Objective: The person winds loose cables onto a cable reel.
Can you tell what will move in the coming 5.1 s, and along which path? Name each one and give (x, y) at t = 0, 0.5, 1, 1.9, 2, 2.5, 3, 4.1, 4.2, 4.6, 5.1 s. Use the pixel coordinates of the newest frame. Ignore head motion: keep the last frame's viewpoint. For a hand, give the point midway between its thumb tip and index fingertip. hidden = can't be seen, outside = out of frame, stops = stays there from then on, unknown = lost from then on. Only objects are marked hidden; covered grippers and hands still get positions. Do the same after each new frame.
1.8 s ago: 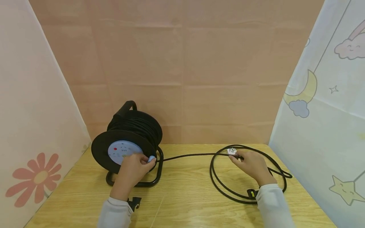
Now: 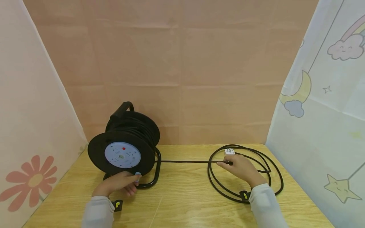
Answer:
left hand: (140, 185) (133, 185) (126, 184) (111, 180) (110, 180) (102, 176) (97, 172) (91, 163) (91, 162) (90, 158) (91, 150)
right hand: (225, 168) (220, 169) (226, 169) (223, 170) (223, 170) (220, 170) (220, 170) (225, 169) (225, 169) (222, 169) (215, 166)

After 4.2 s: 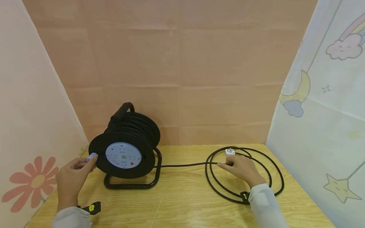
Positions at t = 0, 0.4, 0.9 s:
left hand: (94, 162) (93, 158) (94, 150)
right hand: (227, 169) (224, 169) (217, 166)

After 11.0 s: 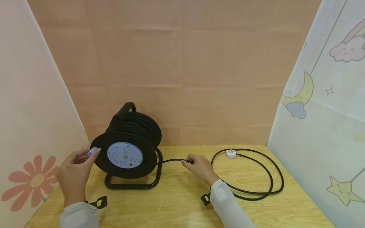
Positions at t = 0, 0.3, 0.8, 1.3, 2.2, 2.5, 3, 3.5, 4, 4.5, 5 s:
left hand: (92, 152) (93, 150) (96, 146) (102, 142) (114, 140) (118, 140) (125, 140) (132, 142) (136, 145) (138, 145) unknown
right hand: (186, 166) (183, 165) (183, 166) (182, 166) (181, 166) (180, 164) (179, 163) (176, 164) (179, 167) (213, 175) unknown

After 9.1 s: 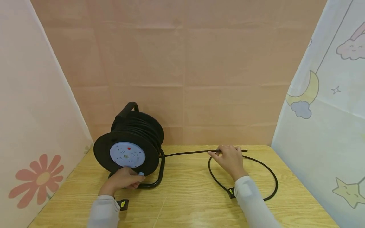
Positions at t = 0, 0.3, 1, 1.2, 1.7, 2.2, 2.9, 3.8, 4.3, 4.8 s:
left hand: (142, 184) (139, 184) (128, 184) (125, 184) (120, 182) (112, 177) (107, 174) (98, 160) (96, 157) (97, 151)

